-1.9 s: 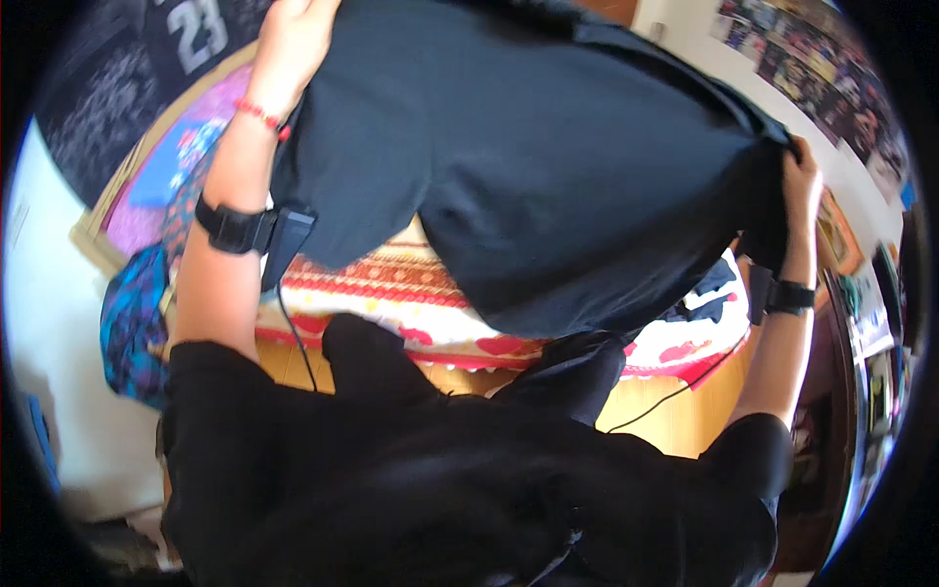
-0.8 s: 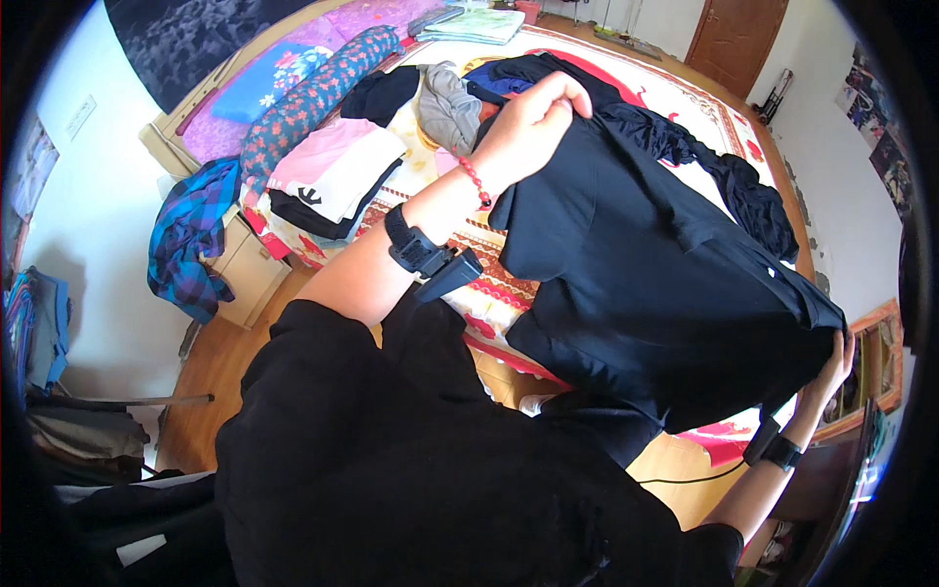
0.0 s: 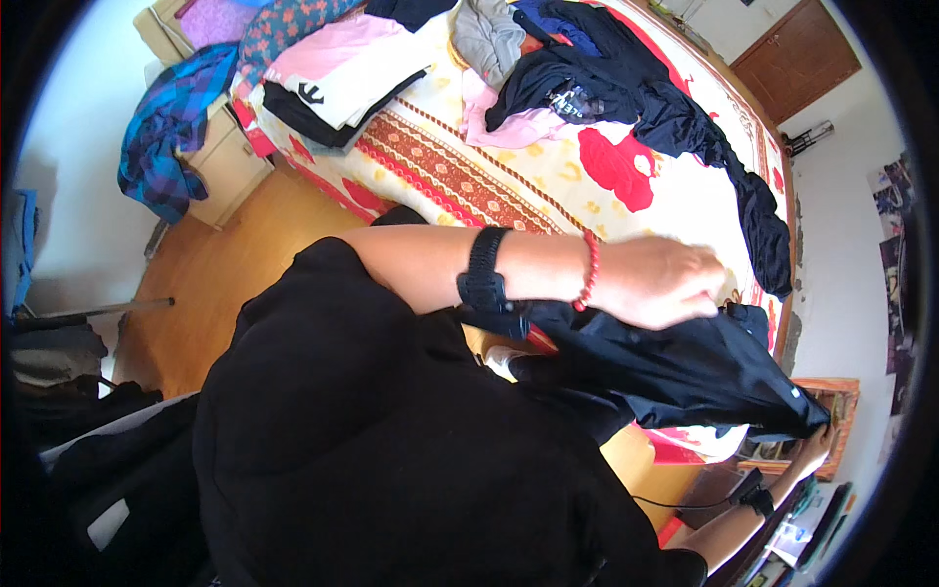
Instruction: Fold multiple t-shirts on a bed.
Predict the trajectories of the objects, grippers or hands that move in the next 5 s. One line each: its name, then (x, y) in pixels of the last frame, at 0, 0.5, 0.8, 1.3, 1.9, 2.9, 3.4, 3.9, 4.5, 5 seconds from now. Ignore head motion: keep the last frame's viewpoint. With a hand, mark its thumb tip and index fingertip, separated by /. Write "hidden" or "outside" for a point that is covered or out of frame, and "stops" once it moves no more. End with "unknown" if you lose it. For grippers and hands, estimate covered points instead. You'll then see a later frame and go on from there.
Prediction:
black t-shirt with red and yellow round print: (690, 367) (670, 235) (574, 226) (582, 260) (578, 256) (572, 266) (563, 257) (565, 256) (554, 264) (574, 236)
left hand: (708, 312)/(705, 297) (557, 158)/(559, 161) (436, 186)/(437, 198) (443, 206)/(436, 200) (429, 198)/(428, 196) (438, 263)/(429, 259) (424, 257)/(419, 256) (406, 211)/(413, 211) (419, 280)/(414, 266) (461, 194)/(452, 191)
right hand: (828, 427)/(833, 425) (804, 142)/(810, 131) (620, 216)/(631, 185) (631, 342)/(641, 353) (621, 351)/(632, 348) (648, 410)/(645, 416) (669, 413)/(665, 414) (671, 415)/(670, 415) (672, 397)/(675, 388) (685, 357)/(680, 359)

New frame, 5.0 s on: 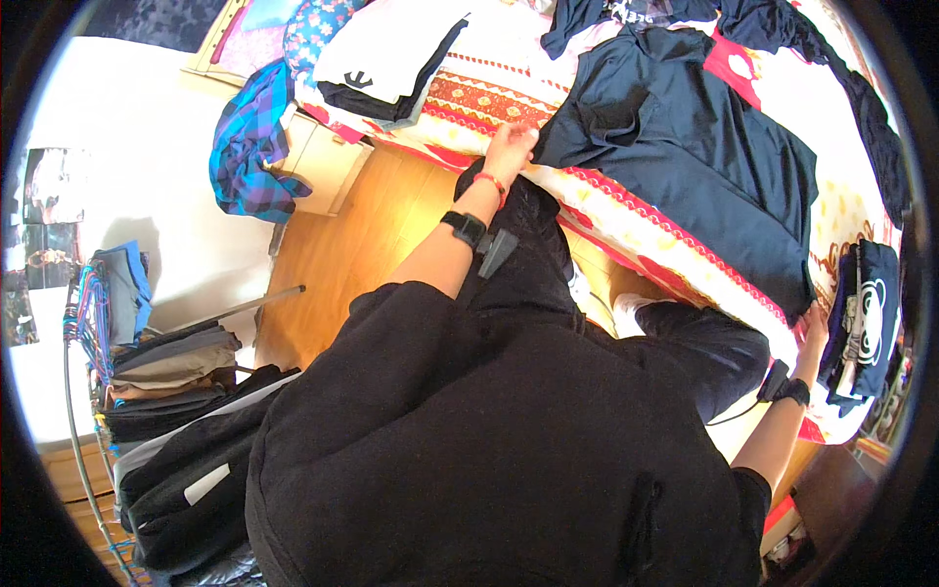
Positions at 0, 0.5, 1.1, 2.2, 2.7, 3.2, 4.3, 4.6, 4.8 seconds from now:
black t-shirt with red and yellow round print: (682, 161) (689, 160) (693, 171) (695, 180) (693, 177) (693, 180) (682, 171) (700, 187) (698, 204)
left hand: (541, 134)/(534, 131) (540, 140)/(533, 139) (531, 160)/(525, 157) (616, 149)/(613, 142) (602, 179)/(594, 171) (626, 115)/(621, 105) (634, 1)/(642, 7) (640, 78)/(649, 85) (600, 121)/(600, 132)
right hand: (817, 309)/(813, 310) (810, 300)/(808, 306) (818, 336)/(818, 334) (756, 286)/(761, 278) (660, 170)/(676, 162) (796, 204)/(805, 206) (823, 198)/(824, 193) (824, 250)/(826, 243) (821, 286)/(824, 280)

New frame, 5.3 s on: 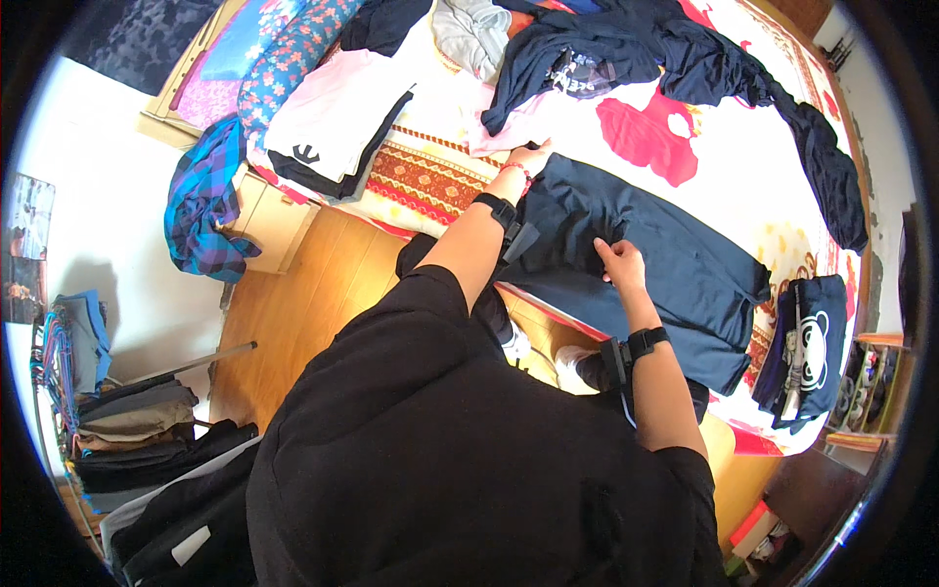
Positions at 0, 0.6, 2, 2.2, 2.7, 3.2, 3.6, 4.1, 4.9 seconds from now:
black t-shirt with red and yellow round print: (646, 257) (604, 244) (638, 266) (633, 266) (623, 267) (629, 275) (620, 271) (608, 272) (613, 253)
left hand: (548, 141)/(530, 159) (542, 142)/(543, 146) (523, 158)/(528, 160) (526, 174)/(525, 172) (504, 178)/(489, 164) (545, 201)/(517, 176) (510, 206)/(477, 208) (524, 217)/(515, 221) (522, 153)/(506, 152)
right hand: (596, 243)/(610, 255) (620, 295)/(617, 299) (762, 278)/(756, 284) (749, 305)/(744, 305) (748, 301)/(750, 304) (766, 291)/(768, 293) (669, 266)/(669, 268) (610, 243)/(610, 233) (670, 253)/(655, 264)

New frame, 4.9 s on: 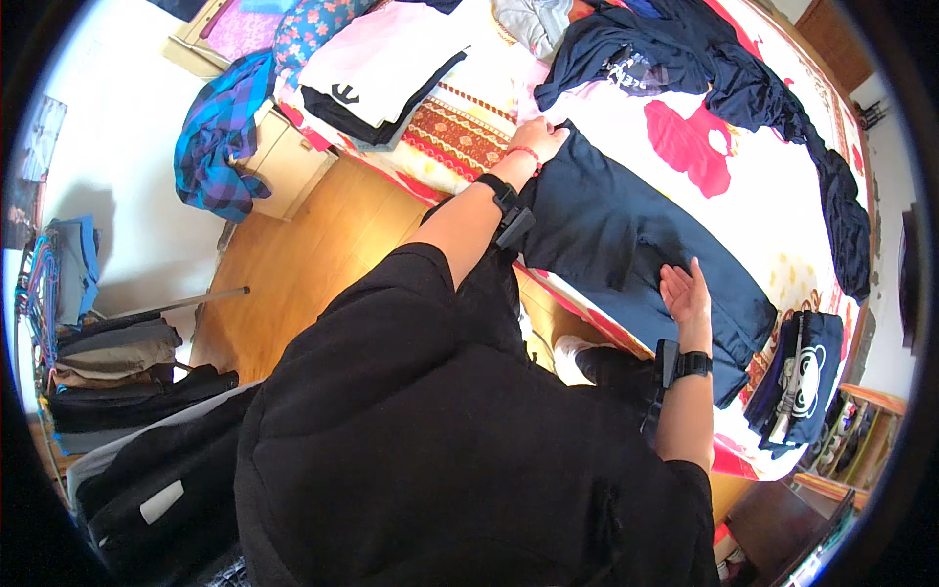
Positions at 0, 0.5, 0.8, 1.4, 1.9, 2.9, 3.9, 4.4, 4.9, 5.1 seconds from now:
black t-shirt with red and yellow round print: (638, 249) (640, 261) (635, 267) (639, 263) (641, 253) (631, 252) (645, 264) (647, 261) (653, 272) (650, 278)
left hand: (567, 134)/(550, 130) (576, 121)/(570, 123) (583, 134)/(574, 130) (564, 120)/(557, 119) (605, 213)/(612, 177) (495, 214)/(493, 208) (593, 277)/(609, 236) (591, 278)/(605, 244) (582, 136)/(550, 103) (568, 135)/(535, 107)
right hand: (693, 259)/(675, 268) (720, 295)/(722, 295) (752, 331)/(771, 334) (770, 314)/(778, 318) (716, 283)/(732, 266) (740, 367)/(749, 372) (747, 326)/(745, 337) (758, 329)/(762, 344) (773, 311)/(766, 329) (771, 313)/(760, 326)

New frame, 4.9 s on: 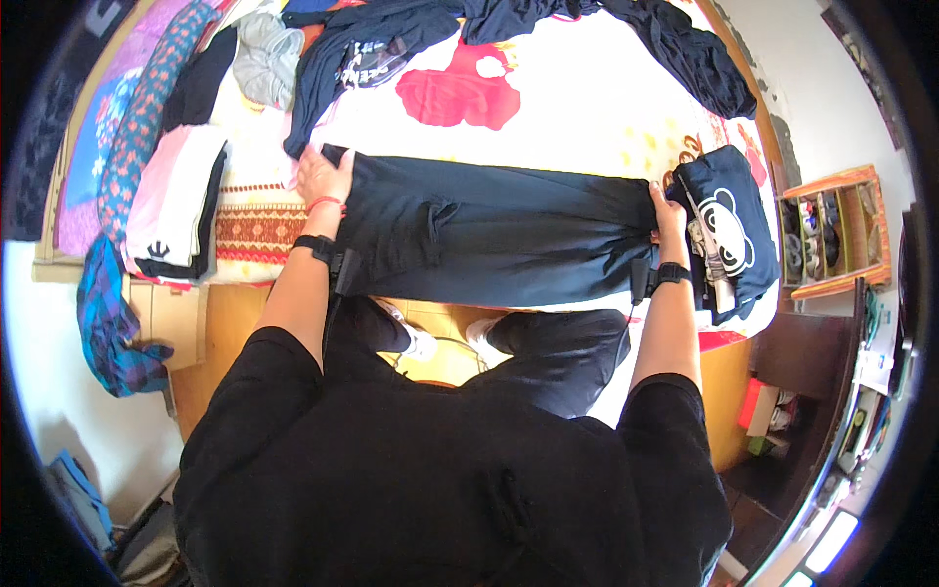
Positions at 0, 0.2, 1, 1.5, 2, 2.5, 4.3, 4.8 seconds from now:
black t-shirt with red and yellow round print: (491, 232) (498, 235) (489, 225) (464, 225) (406, 233) (425, 238) (508, 228) (533, 198)
left hand: (353, 154)/(312, 144) (346, 160)/(309, 152) (355, 171)/(334, 148) (394, 241)/(383, 209) (375, 264)/(369, 242) (333, 248)/(302, 236) (460, 184)/(450, 190) (436, 156)/(421, 120)
right hand: (653, 186)/(660, 205) (652, 190)/(652, 207) (632, 191)/(644, 195) (641, 204)/(649, 203) (478, 229)/(492, 207) (557, 244)/(571, 225) (551, 271)/(561, 265) (666, 171)/(667, 153)

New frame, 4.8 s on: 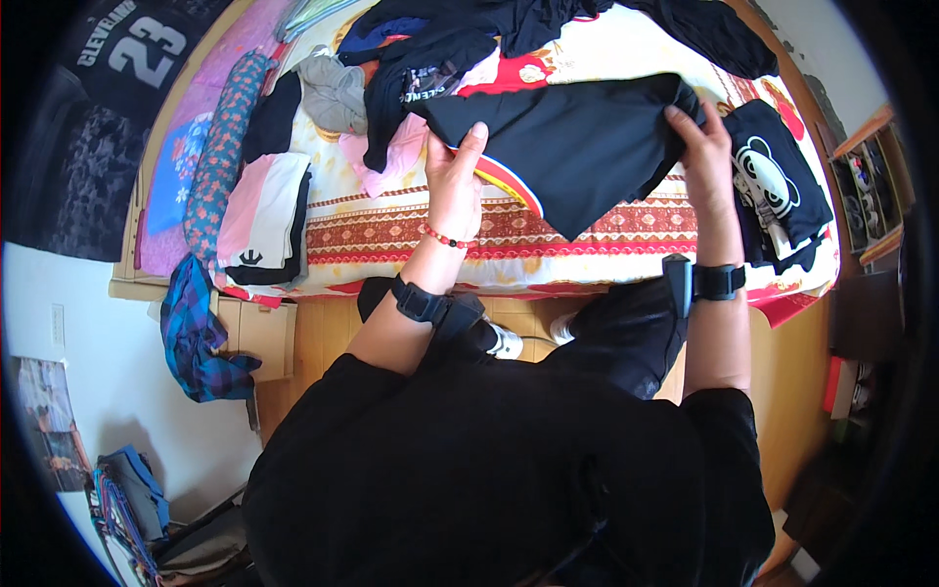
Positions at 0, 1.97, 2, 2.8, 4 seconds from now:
black t-shirt with red and yellow round print: (565, 147) (573, 213) stops
left hand: (486, 132)/(470, 110) (513, 202)/(503, 201) (512, 201)/(503, 199) (540, 372)/(583, 328) (541, 406)/(565, 391)
right hand: (674, 112)/(674, 99) (637, 217)/(647, 211) (638, 216)/(646, 212) (642, 265)/(647, 261) (639, 291)/(639, 288)

